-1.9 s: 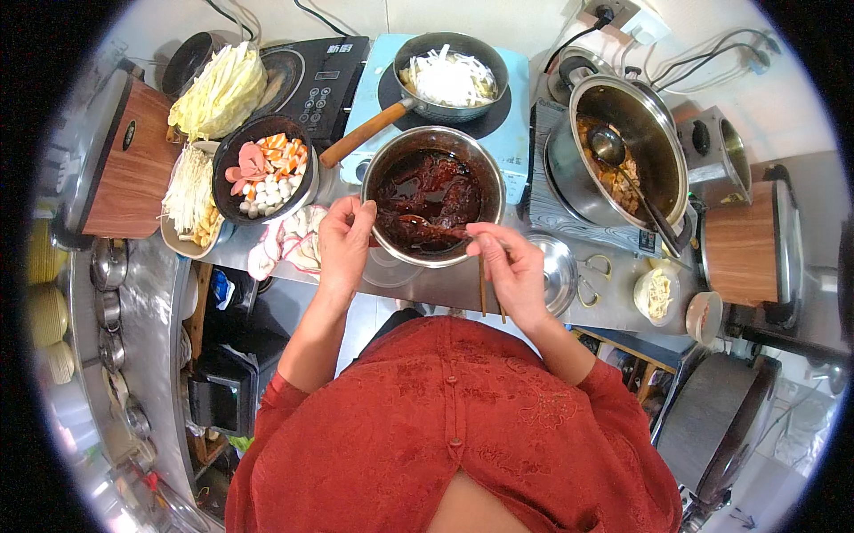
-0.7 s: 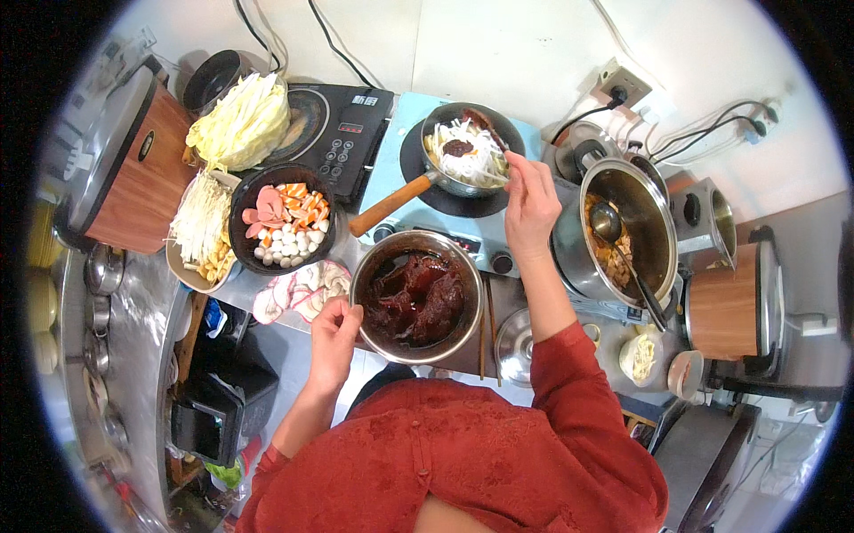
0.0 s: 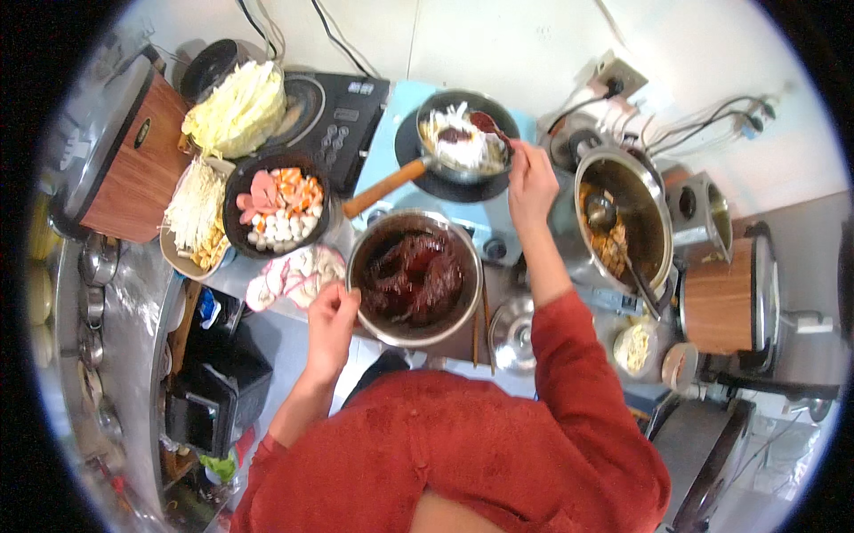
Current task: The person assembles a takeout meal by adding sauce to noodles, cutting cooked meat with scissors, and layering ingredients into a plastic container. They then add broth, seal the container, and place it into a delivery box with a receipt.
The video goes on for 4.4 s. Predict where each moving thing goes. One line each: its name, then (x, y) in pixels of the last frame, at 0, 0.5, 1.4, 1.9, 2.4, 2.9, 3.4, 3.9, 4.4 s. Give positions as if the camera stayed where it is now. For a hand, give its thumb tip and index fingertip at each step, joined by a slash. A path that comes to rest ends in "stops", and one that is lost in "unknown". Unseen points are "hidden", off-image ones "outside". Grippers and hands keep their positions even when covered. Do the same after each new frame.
steel pot of chili paste: (414, 277) (415, 274) (420, 268) (425, 257) (431, 252) (428, 252) (438, 285) (433, 309) (471, 338)
metal spoon: (499, 133) (517, 134) (448, 279) (455, 275) (502, 137) (522, 143) (437, 293) (437, 293) hidden
steel pot lid: (516, 336) (516, 336) (516, 336) (516, 336) (516, 336) (516, 336) (516, 336) (525, 332) (503, 349)
left hand: (356, 289)/(348, 312) (357, 286)/(351, 310) (366, 278)/(357, 299) (366, 264)/(360, 282) (372, 261)/(365, 281) (371, 264)/(367, 280) (380, 297)/(377, 313) (385, 328)/(390, 338) (427, 341)/(417, 357)
right hand: (525, 145)/(519, 137) (556, 155)/(543, 149) (487, 265)/(472, 273) (513, 244)/(495, 259) (537, 143)/(525, 140) (583, 165)/(562, 161) (498, 317)/(500, 273) (525, 339)/(522, 321) (499, 358)/(508, 327)

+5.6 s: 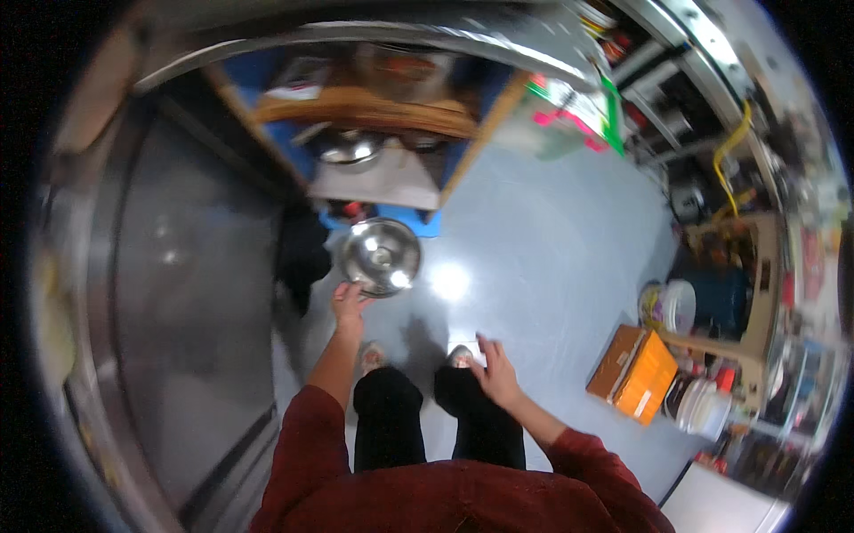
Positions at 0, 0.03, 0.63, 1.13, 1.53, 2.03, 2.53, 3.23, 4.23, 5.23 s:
left hand: (354, 289)/(354, 287) (359, 278)/(358, 277) (351, 239)/(353, 238) (385, 421)/(359, 395) (411, 490)/(393, 477) outside outside unknown
right hand: (463, 357)/(475, 331) (471, 368)/(483, 344) (475, 378)/(491, 358) (474, 412)/(502, 387) (499, 353)/(500, 343) outside unknown

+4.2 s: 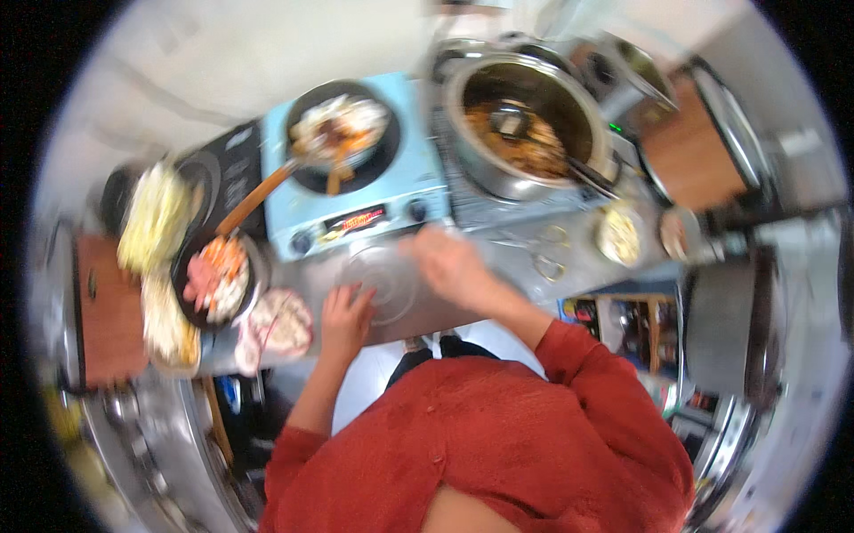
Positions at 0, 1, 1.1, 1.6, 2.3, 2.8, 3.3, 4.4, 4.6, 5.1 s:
clear plastic container of noodles: (619, 236) (619, 236) (619, 236) (603, 258) (483, 271) (464, 256) (464, 240) (497, 106) (523, 98) (525, 103)
yellow-handled scissors: (536, 248) (536, 248) (536, 248) (514, 265) stops
black-handled ladle: (554, 157) (554, 157) (554, 157) (554, 157) (554, 157) (553, 144) (568, 128) (653, 108) (645, 120) (625, 93)
left hand: (369, 310)/(373, 288) (510, 296)/(510, 276) (533, 287)/(535, 269) (515, 264)/(511, 246) (456, 301)/(430, 273) (444, 288)/(414, 264) (443, 273)/(414, 252) (494, 109)/(448, 102) (508, 101)/(481, 93) (500, 113)/(487, 102)
right hand: (422, 257)/(406, 247) (636, 264)/(627, 261) (630, 247)/(620, 247) (622, 266)/(611, 257) (601, 122)/(580, 148) (587, 169)/(577, 145) (604, 147)/(593, 132) (708, 123)/(690, 130) (705, 138)/(676, 136) (683, 163)/(676, 126)

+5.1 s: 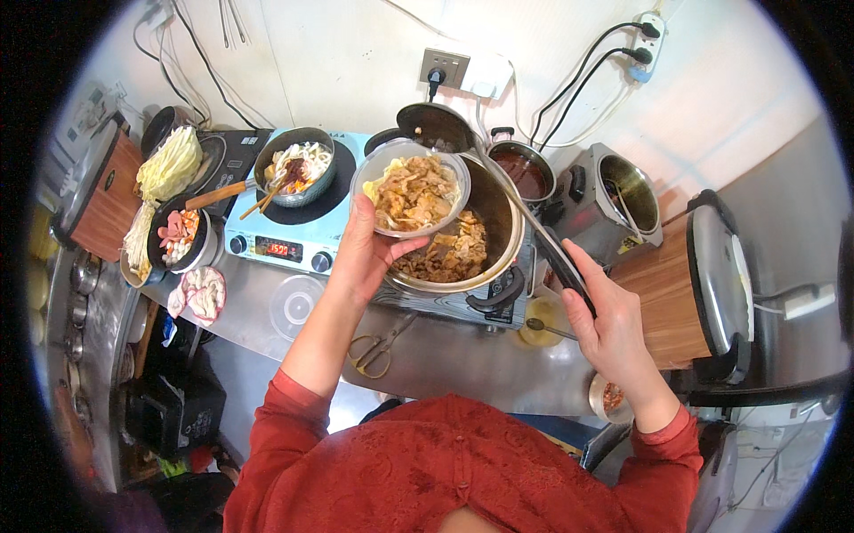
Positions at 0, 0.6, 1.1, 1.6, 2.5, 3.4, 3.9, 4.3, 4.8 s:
clear plastic container of noodles: (411, 189) (407, 203) (317, 247) (308, 311) (361, 338) (372, 345) (379, 350) (387, 348) (382, 343)
yellow-handled scissors: (380, 346) (380, 346) (380, 346) (374, 349) (453, 365) (415, 358) (404, 359) (390, 361) (389, 355)
black-handled ladle: (510, 193) (486, 237) (487, 241) (455, 237) stops
left hand: (362, 191)/(390, 181) (354, 199)/(385, 190) (254, 276)/(287, 248) (260, 340)/(279, 307) (311, 338)/(333, 314) (322, 343)/(353, 315) (329, 345)/(360, 320) (339, 341)/(366, 318) (328, 335)/(356, 316)
right hand: (570, 294)/(574, 244) (559, 342)/(564, 292) (533, 246)/(528, 253) (369, 369)/(367, 357) (479, 398)/(470, 361) (456, 372)/(433, 347) (443, 375)/(425, 346) (423, 371)/(424, 357) (433, 379)/(425, 347)

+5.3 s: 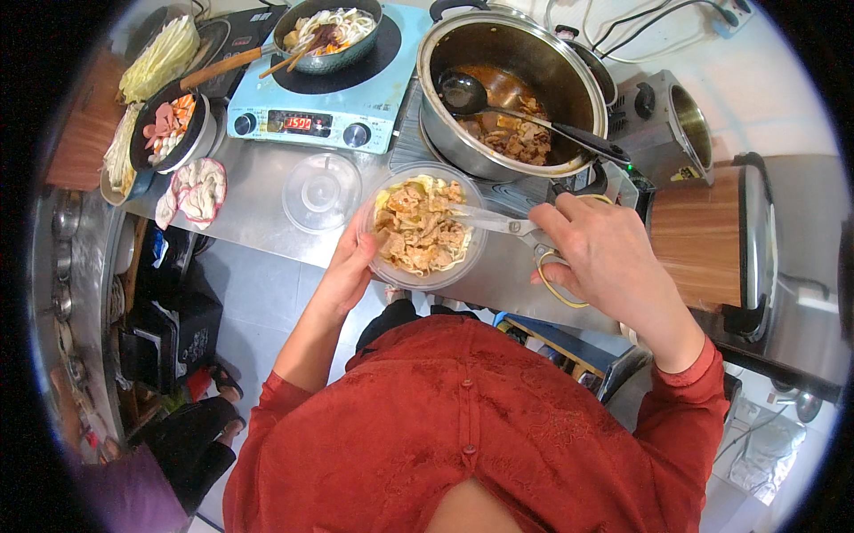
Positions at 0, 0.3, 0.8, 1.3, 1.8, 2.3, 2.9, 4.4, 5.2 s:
clear plastic container of noodles: (423, 225) (395, 205) (405, 210) (411, 209) (408, 215) (383, 208) (360, 197) (370, 184) (378, 164)
yellow-handled scissors: (526, 229) (525, 258) (518, 212) (491, 256) (507, 231) (502, 267) (485, 265) stops
black-handled ladle: (534, 120) (534, 120) (534, 120) (534, 120) (534, 120) (534, 120) (544, 114) (608, 124) (559, 147)
left hand: (363, 232)/(384, 194) (342, 214)/(357, 190) (349, 215)/(363, 192) (354, 211)/(369, 188) (353, 220)/(372, 190) (327, 217)/(352, 196) (302, 205)/(331, 184) (304, 208)/(330, 177) (317, 184)/(343, 158)
right hand: (553, 274)/(556, 228) (537, 293)/(540, 249) (543, 241)/(541, 216) (523, 277)/(520, 251) (530, 265)/(536, 236) (507, 286)/(507, 256) (605, 151)/(614, 132) (657, 149)/(645, 138) (656, 197)/(636, 165)

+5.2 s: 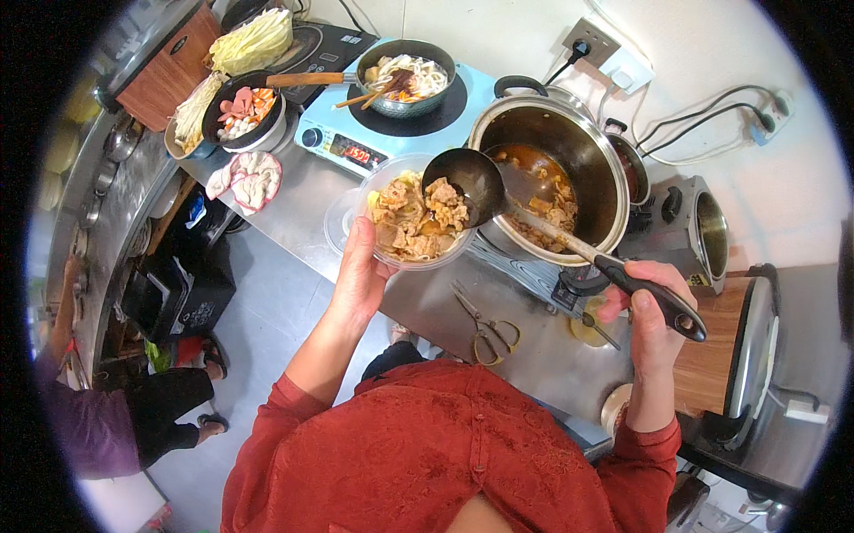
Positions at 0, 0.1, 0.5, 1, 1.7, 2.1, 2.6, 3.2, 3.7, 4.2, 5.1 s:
clear plastic container of noodles: (414, 213) (414, 213) (413, 210) (420, 221) (412, 222) (412, 223) (408, 219) (407, 228) (405, 226) (400, 217) (376, 241)
black-handled ladle: (560, 236) (564, 230) (566, 227) (591, 221) (576, 230) (494, 276) (507, 275) (604, 228) (602, 232) (613, 216) (549, 213)
left hand: (358, 215)/(386, 199) (357, 216)/(384, 200) (356, 215)/(381, 196) (352, 218)/(390, 204) (363, 242)/(380, 209) (372, 244)/(379, 212) (361, 244)/(381, 207) (346, 241)/(382, 216) (356, 244)/(379, 215) (348, 237)/(378, 206) (327, 268)/(348, 226)
right hand: (638, 293)/(630, 262) (650, 278)/(636, 254) (654, 268)/(637, 248) (633, 272)/(635, 253) (640, 322)/(643, 295) (523, 359)/(530, 341) (537, 363)/(537, 351) (632, 274)/(635, 258) (609, 304)/(614, 287) (639, 270)/(646, 253) (485, 346)/(490, 310)

